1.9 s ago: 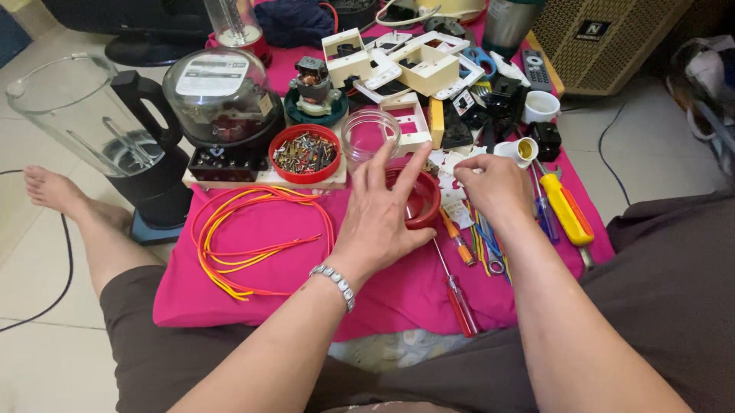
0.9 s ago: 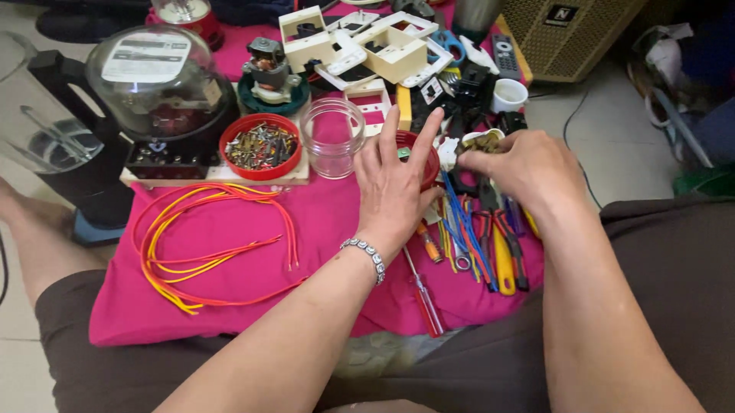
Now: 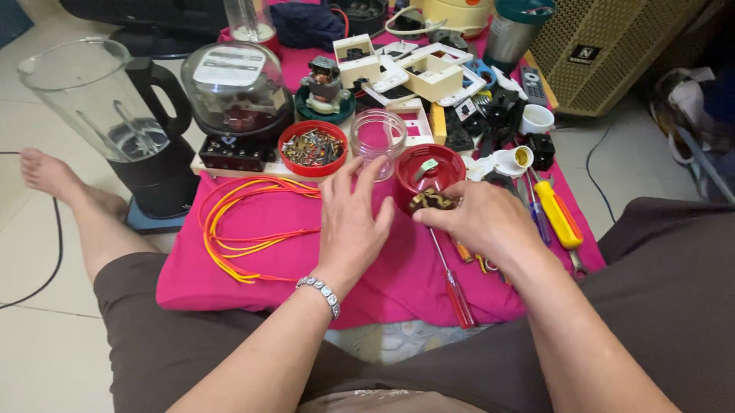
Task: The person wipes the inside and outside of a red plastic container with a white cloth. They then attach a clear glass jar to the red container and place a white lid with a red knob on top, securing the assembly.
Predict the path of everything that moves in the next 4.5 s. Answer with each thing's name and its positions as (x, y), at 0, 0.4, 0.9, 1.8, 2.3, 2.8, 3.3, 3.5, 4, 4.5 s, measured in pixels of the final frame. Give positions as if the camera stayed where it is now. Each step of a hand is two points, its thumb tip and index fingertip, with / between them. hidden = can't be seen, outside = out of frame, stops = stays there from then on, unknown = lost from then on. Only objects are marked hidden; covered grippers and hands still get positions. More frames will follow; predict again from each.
red plastic blender blade base: (428, 178) (428, 178) (428, 178) (427, 182) (399, 151) (332, 173) (307, 166) (310, 164) (329, 169) (326, 171)
small clear glass jar: (378, 141) (378, 141) (378, 141) (378, 141) (378, 141) (378, 141) (371, 144) (383, 146) (407, 188) (405, 186)
dark terminal block with brass contacts: (431, 203) (371, 237) stops
small white cloth: hidden hidden (414, 206) (372, 235) (365, 219) (317, 235) (305, 227) (309, 225) (330, 227) (328, 227)
left hand: (389, 202)/(385, 156) (352, 201)/(342, 172) (361, 188)/(362, 174) (373, 193)/(385, 192) (369, 153)/(373, 162) (276, 154)/(332, 176) (243, 154)/(324, 172) (244, 146)/(324, 167) (276, 151)/(342, 175) (274, 152)/(341, 176)
right hand: (416, 220)/(443, 204) (367, 257)/(384, 230) (420, 213)/(413, 187) (451, 184)/(452, 175) (435, 145)/(432, 111) (398, 147)/(401, 120) (355, 147)/(388, 96) (362, 151)/(397, 96) (386, 210)/(426, 128) (386, 221)/(424, 173)

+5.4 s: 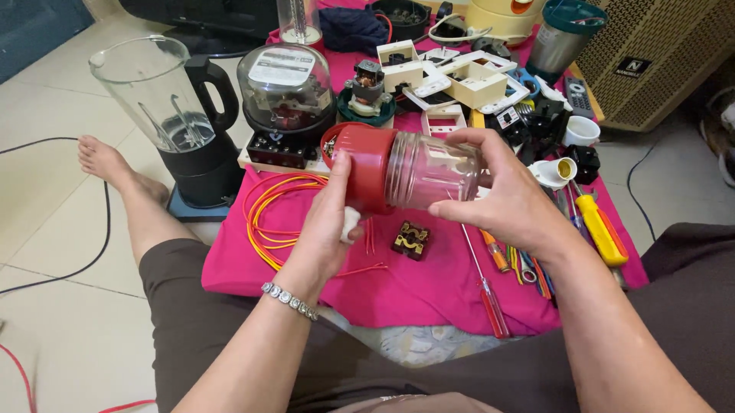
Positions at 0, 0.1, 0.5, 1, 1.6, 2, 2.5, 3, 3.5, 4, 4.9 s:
red plastic blender blade base: (363, 168) (362, 167) (375, 166) (360, 144) (353, 160) (347, 132) (361, 132) (351, 162) (355, 130) (403, 153) (440, 196)
small clear glass jar: (433, 172) (434, 172) (448, 178) (444, 160) (440, 160) (441, 137) (461, 146) (436, 171) (451, 155) (497, 140) (522, 144)
small white cloth: (349, 224) (348, 225) (359, 223) (345, 207) (329, 210) (321, 192) (335, 197) (324, 212) (333, 196) (383, 210) hidden
left hand: (348, 141)/(362, 175) (346, 146)/(362, 179) (355, 151)/(370, 184) (338, 130)/(354, 170) (324, 136)/(362, 156) (316, 121)/(344, 135) (333, 140)/(357, 158) (328, 129)/(362, 157) (328, 131)/(350, 156) (401, 143)/(414, 155) (446, 153)/(418, 135)
right hand: (438, 211)/(449, 136) (436, 212)/(446, 138) (442, 193)/(452, 143) (435, 190)/(446, 131) (432, 219)/(420, 142) (421, 207)/(437, 118) (486, 125)/(417, 171) (425, 222)/(412, 151) (461, 141)/(419, 157) (490, 140)/(512, 104) (525, 117)/(528, 130)

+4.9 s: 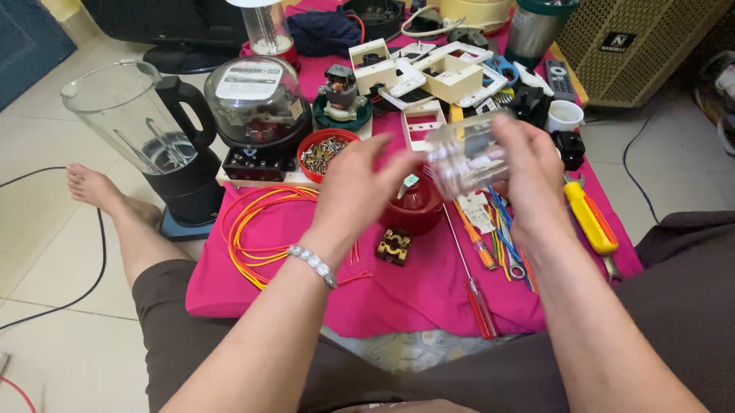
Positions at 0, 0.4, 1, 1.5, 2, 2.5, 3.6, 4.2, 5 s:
red plastic blender blade base: (411, 202) (411, 202) (411, 196) (404, 167) (375, 168) (394, 174) (375, 131) (374, 137) (376, 158)
small clear glass jar: (471, 154) (411, 161) (325, 171) (335, 168) (280, 157) (299, 148) (294, 123) (294, 126) (307, 142)
small white cloth: hidden hidden (335, 223) (339, 227) (294, 210) (311, 205) (328, 194) (326, 198) (340, 217)
left hand: (417, 158)/(392, 141) (457, 186)/(396, 119) (282, 137)/(324, 152) (275, 141)/(346, 141) (209, 143)/(304, 142) (232, 133)/(330, 137) (283, 114)/(340, 124) (287, 113)/(347, 123) (306, 127)/(366, 148)
right hand: (495, 114)/(505, 125) (449, 129)/(459, 108) (439, 198)/(440, 218) (431, 148)/(444, 140) (413, 169)/(409, 149) (438, 194)/(399, 158) (376, 208)/(440, 81) (371, 212)/(444, 78) (368, 219)/(407, 82)

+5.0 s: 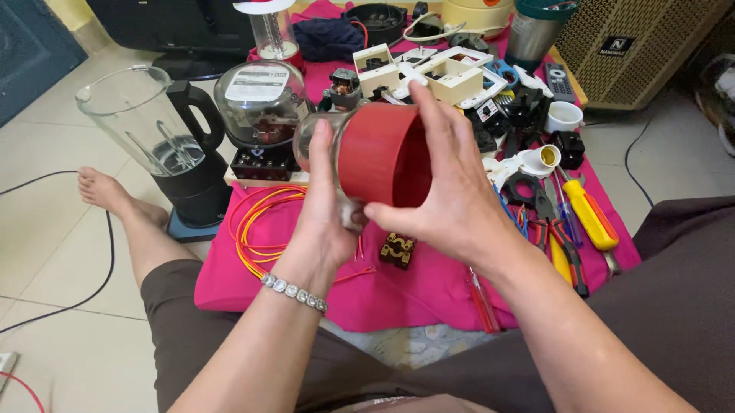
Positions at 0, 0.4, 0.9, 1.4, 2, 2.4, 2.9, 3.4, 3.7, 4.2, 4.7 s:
red plastic blender blade base: (385, 156) (395, 147) (392, 147) (405, 152) (397, 164) (392, 159) (403, 153) (401, 161) (399, 176) (399, 162) (389, 151)
small clear glass jar: (318, 142) (322, 127) (318, 122) (333, 102) (330, 103) (317, 106) (322, 98) (329, 105) (336, 103) (334, 100) (316, 78)
left hand: (318, 127)/(373, 149) (321, 118)/(364, 132) (318, 116)/(358, 124) (335, 116)/(339, 91) (325, 119)/(329, 87) (316, 123)/(314, 91) (314, 115)/(320, 85) (336, 126)/(319, 87) (339, 130)/(329, 84) (341, 119)/(335, 83) (312, 101)/(320, 68)
right hand: (376, 215)/(414, 84) (387, 179)/(449, 82) (384, 210)/(431, 79) (476, 105)/(387, 130) (475, 119)/(368, 154) (468, 124)/(393, 125) (441, 139)/(365, 170) (446, 122)/(385, 127) (461, 120)/(361, 167) (457, 109)/(384, 127) (467, 138)/(367, 154)

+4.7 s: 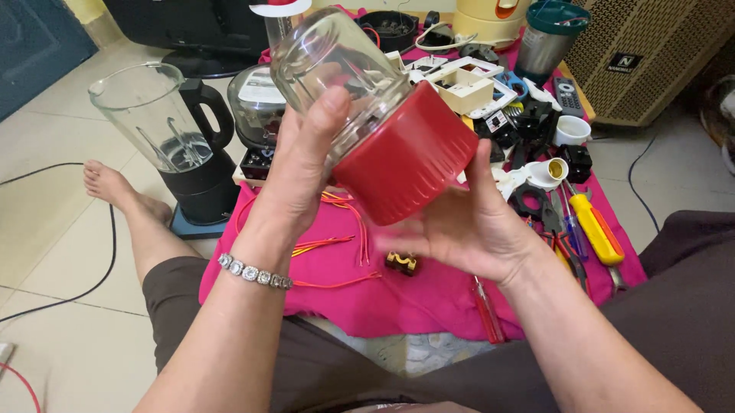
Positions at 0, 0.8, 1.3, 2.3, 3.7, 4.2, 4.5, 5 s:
red plastic blender blade base: (407, 154) (402, 163) (414, 156) (420, 160) (406, 158) (404, 160) (414, 166) (415, 186)
small clear glass jar: (336, 78) (338, 95) (346, 89) (369, 83) (347, 98) (343, 98) (361, 97) (411, 120)
left hand: (334, 101)/(338, 67) (335, 117)/(333, 88) (350, 118)/(337, 75) (383, 105)/(346, 44) (352, 115)/(327, 76) (351, 117)/(324, 74) (362, 121)/(347, 80) (436, 156)/(386, 79)
right hand: (490, 143)/(383, 156) (498, 122)/(382, 147) (487, 120)/(394, 140) (482, 139)/(427, 137) (455, 166)/(403, 152) (499, 141)/(398, 144) (483, 133)/(385, 157) (498, 136)/(472, 144)

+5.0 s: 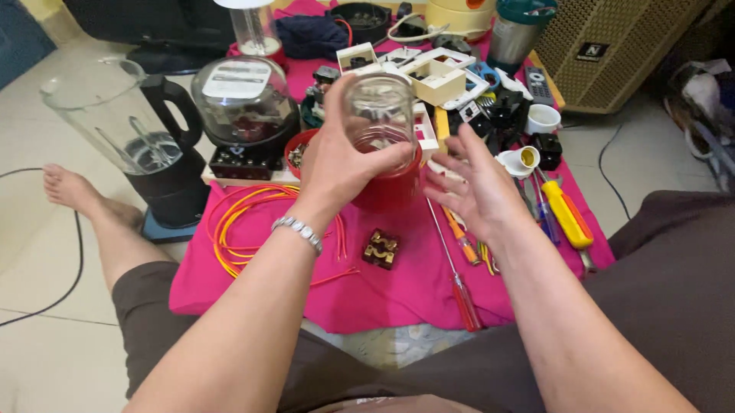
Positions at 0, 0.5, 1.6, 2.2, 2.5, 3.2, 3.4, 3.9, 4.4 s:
red plastic blender blade base: (387, 184) (399, 203) (389, 204) stops
small clear glass jar: (380, 117) (399, 152) (396, 160) stops
left hand: (406, 153)/(353, 76) (422, 193)/(388, 116) (397, 216)/(362, 164) stops
right hand: (467, 131)/(443, 141) (376, 180)/(407, 113) (387, 194)/(417, 104) (442, 187)/(446, 124) (425, 196)/(436, 128) (442, 180)/(435, 142) (430, 187)/(425, 159) (395, 192)/(415, 117) (426, 179)/(432, 125)

